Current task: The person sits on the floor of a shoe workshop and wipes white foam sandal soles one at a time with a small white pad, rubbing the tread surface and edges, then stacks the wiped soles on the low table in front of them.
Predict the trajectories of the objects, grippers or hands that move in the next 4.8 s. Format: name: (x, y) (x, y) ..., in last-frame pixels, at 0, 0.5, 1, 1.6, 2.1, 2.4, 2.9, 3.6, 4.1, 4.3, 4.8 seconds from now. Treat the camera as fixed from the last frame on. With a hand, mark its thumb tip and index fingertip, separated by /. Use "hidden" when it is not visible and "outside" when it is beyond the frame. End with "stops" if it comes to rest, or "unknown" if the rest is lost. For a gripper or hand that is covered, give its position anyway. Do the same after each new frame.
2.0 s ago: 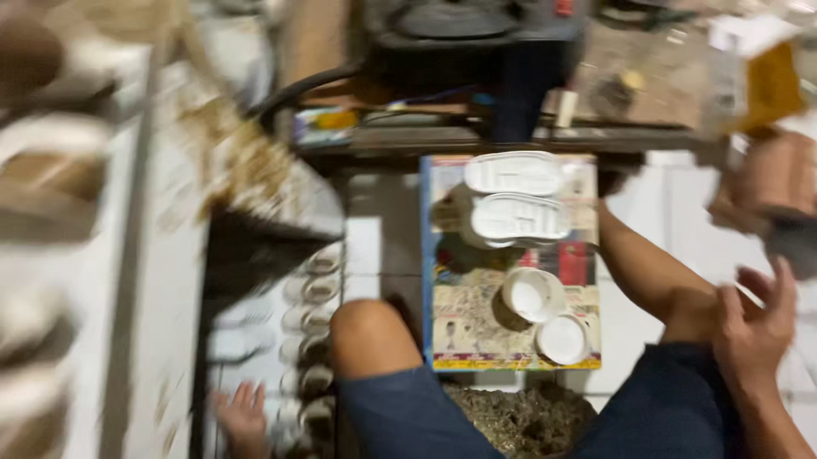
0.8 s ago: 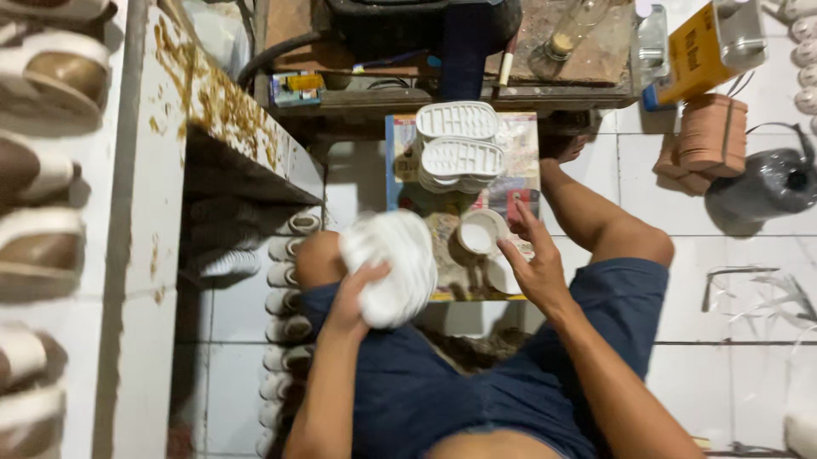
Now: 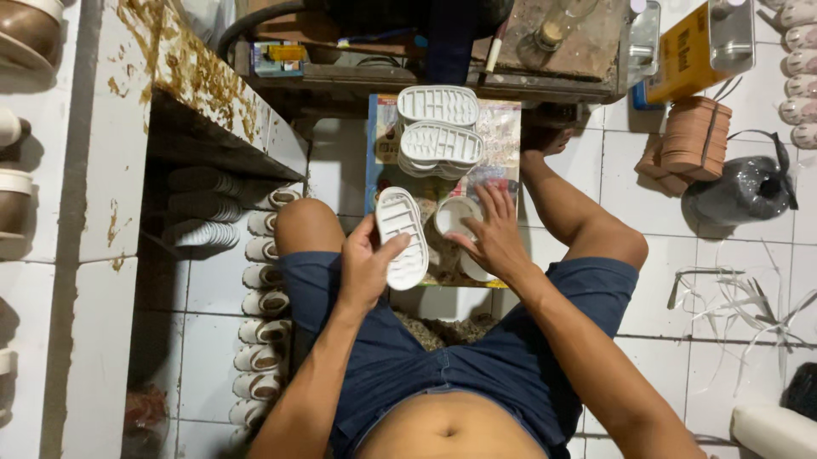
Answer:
white foam sandal sole: (402, 238) (455, 290) (487, 258) (339, 224) (387, 259) (446, 290) (474, 266) (442, 204) (458, 240) (458, 246) (452, 251)
left hand: (409, 235)/(402, 207) (453, 309)/(462, 260) (483, 274)/(476, 207) (342, 210)/(337, 188) (388, 264)/(389, 215) (442, 310)/(448, 240) (465, 278)/(469, 201) (458, 238)/(433, 171) (425, 227)/(449, 188) (424, 215)/(452, 173) (422, 218)/(446, 181)
right hand: (444, 234)/(461, 212) (502, 346)/(485, 274) (514, 351)/(512, 277) (439, 253)/(446, 217) (467, 250)/(481, 242) (487, 337)/(473, 263) (496, 326)/(491, 252) (449, 341)/(460, 272) (433, 339)/(443, 252) (424, 323)/(451, 235) (418, 310)/(442, 218)

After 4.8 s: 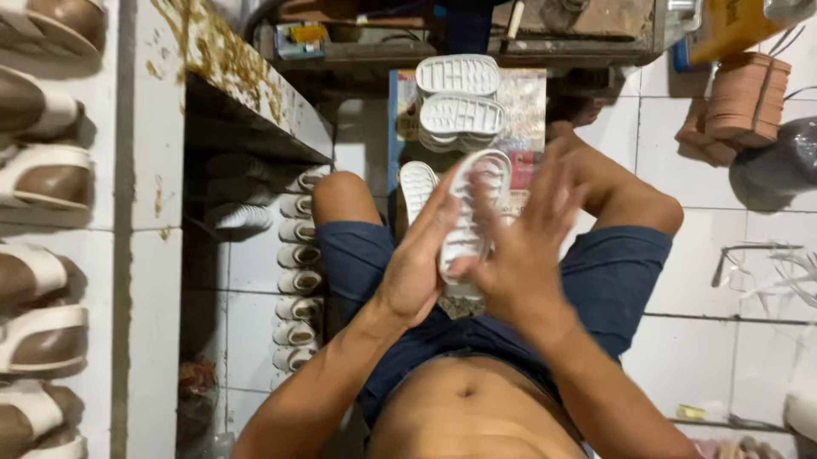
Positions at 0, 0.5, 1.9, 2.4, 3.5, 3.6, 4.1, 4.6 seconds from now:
white foam sandal sole: (474, 221) (473, 236) (442, 92) stops
white foam sandal sole: (417, 191) (417, 191) (434, 209) (412, 209) (492, 186) (438, 182) (398, 204) (466, 241)
left hand: (442, 187)/(467, 151) (448, 244)/(462, 187) (435, 216)/(411, 179) (403, 203)/(412, 184) (467, 209)/(476, 153) (425, 196)/(417, 146) (403, 210)/(402, 177) (475, 257)/(477, 208)
right hand: (440, 281)/(464, 190) (484, 272)/(493, 185) (456, 177)/(503, 127) (475, 218)/(491, 196) (481, 271)/(459, 248) (475, 235)/(472, 210) (483, 222)/(500, 203) (514, 325)/(496, 246)

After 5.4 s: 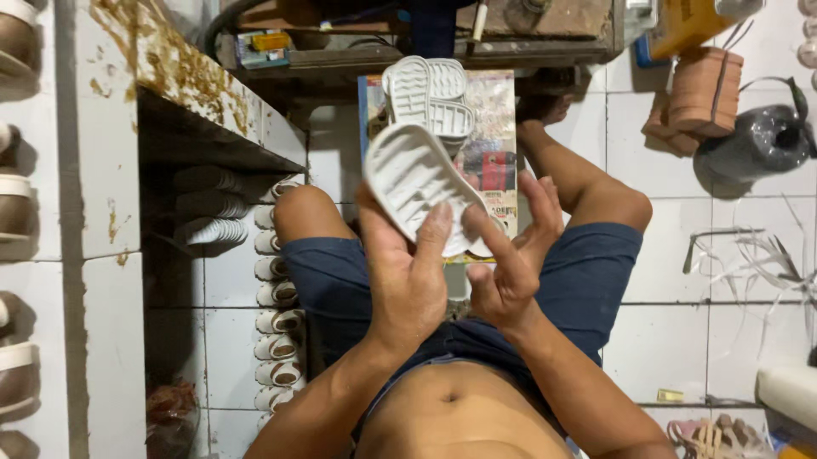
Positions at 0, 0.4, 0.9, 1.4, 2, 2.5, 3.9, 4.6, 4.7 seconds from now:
white foam sandal sole: (425, 191) (409, 189) (421, 210) (410, 220) (388, 187) (439, 247) (448, 94) stops
white foam sandal sole: (375, 198) (375, 198) (375, 198) (375, 198) (375, 198) (375, 198) (400, 210) (396, 204) (421, 215)
left hand: (436, 204)/(402, 160) (416, 208)/(410, 160) (401, 197)/(426, 158) (397, 206)/(419, 168) (351, 180)/(383, 133) (410, 247)/(416, 192) (407, 222)/(385, 185) (409, 227)/(399, 186) (428, 244)/(424, 193)
right hand: (463, 285)/(461, 227) (475, 284)/(441, 247) (416, 327)/(422, 243) (398, 320)/(408, 225) (396, 325)/(402, 239) (429, 282)/(430, 201) (449, 192)/(471, 149) (473, 220)/(484, 217) (493, 235)/(489, 217)

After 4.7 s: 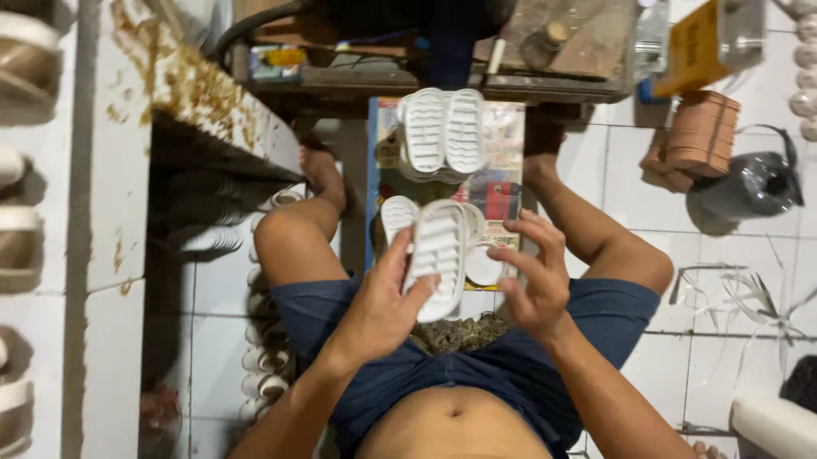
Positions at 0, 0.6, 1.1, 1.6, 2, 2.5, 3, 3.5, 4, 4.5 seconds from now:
white foam sandal sole: (437, 260) (491, 262) (454, 227) (380, 265) (448, 297) (470, 300) (484, 269) (472, 269) (470, 281) (431, 251)
left hand: (436, 279)/(434, 227) (473, 269)/(463, 205) (430, 233)/(425, 191) (368, 261)/(375, 230) (442, 311)/(445, 238) (467, 297)/(467, 229) (472, 260)/(466, 190) (458, 253)/(427, 187) (426, 234)/(458, 190) (385, 214)/(415, 166)
right hand: (501, 273)/(496, 252) (502, 352)/(497, 285) (472, 285)/(454, 260) (449, 251)/(469, 225) (503, 334)/(492, 272) (495, 361)/(475, 294) (478, 341)/(480, 283) (483, 357)/(465, 299) (433, 319)/(464, 234) (407, 361)/(419, 273)

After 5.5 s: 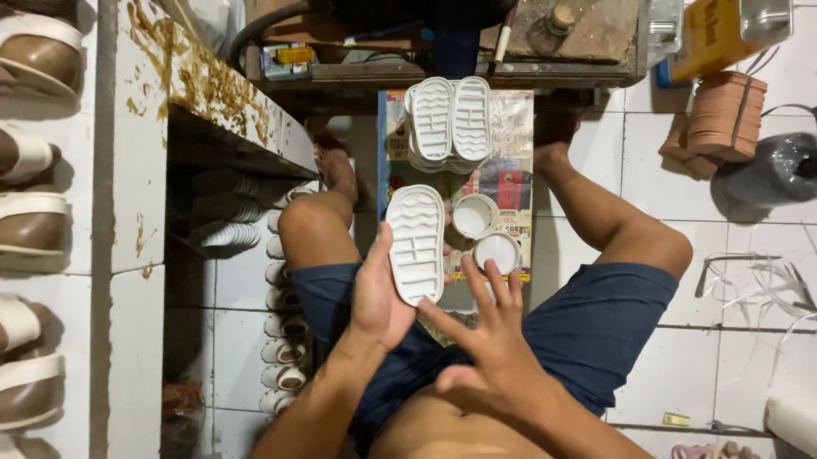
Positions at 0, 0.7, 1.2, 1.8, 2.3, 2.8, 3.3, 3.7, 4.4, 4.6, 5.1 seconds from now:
white foam sandal sole: (416, 245) (454, 95) (446, 94) stops
white foam sandal sole: (409, 213) (409, 213) (419, 222) (444, 241) (521, 264) (394, 214) (405, 238) (472, 284) (488, 247) (454, 252) (435, 260)
left hand: (385, 225)/(433, 212) (423, 71)/(404, 60) (421, 241)/(404, 205) (451, 270)/(439, 209) (486, 277)/(473, 203) (392, 217)/(378, 185) (415, 258)/(408, 219) (476, 298)/(476, 242) (468, 235)/(436, 190) (467, 241)/(468, 198) (424, 238)/(448, 199)
right hand: (432, 376)/(422, 302) (500, 99)/(521, 85) (460, 261)/(472, 224) (515, 273)/(512, 250) (518, 299)/(513, 230) (462, 249)/(470, 222) (484, 253)/(499, 246) (522, 380)/(496, 285) (505, 343)/(461, 279) (513, 335)/(474, 282) (432, 355)/(436, 272)

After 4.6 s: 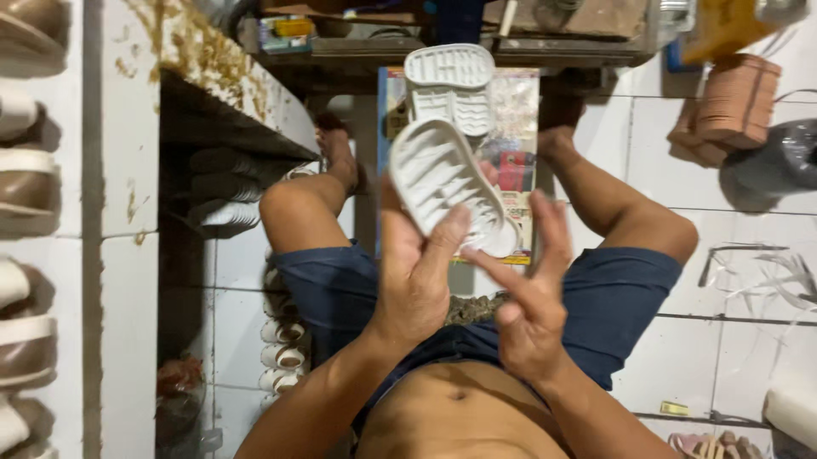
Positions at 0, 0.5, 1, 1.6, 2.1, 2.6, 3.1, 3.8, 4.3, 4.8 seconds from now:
white foam sandal sole: (447, 189) (439, 212) (424, 223) (453, 243) (457, 250) (459, 108) stops
white foam sandal sole: (410, 188) (410, 188) (410, 188) (410, 188) (410, 188) (410, 188) (419, 199) (461, 235) (488, 204) (500, 171)
left hand: (467, 213)/(469, 170) (424, 212)/(449, 174) (410, 209)/(440, 182) (427, 245)/(437, 193) (432, 222)/(473, 217) (428, 103)/(415, 86) (417, 216)/(407, 178) (456, 266)/(460, 211) (479, 242)/(472, 179) (467, 209)/(473, 153)
right hand: (512, 310)/(474, 258) (429, 332)/(436, 250) (415, 331)/(421, 238) (458, 284)/(469, 203) (505, 241)/(517, 188) (509, 124)/(520, 102) (463, 236)/(475, 203) (518, 286)/(506, 232) (499, 299)/(501, 236) (508, 285)/(456, 248)

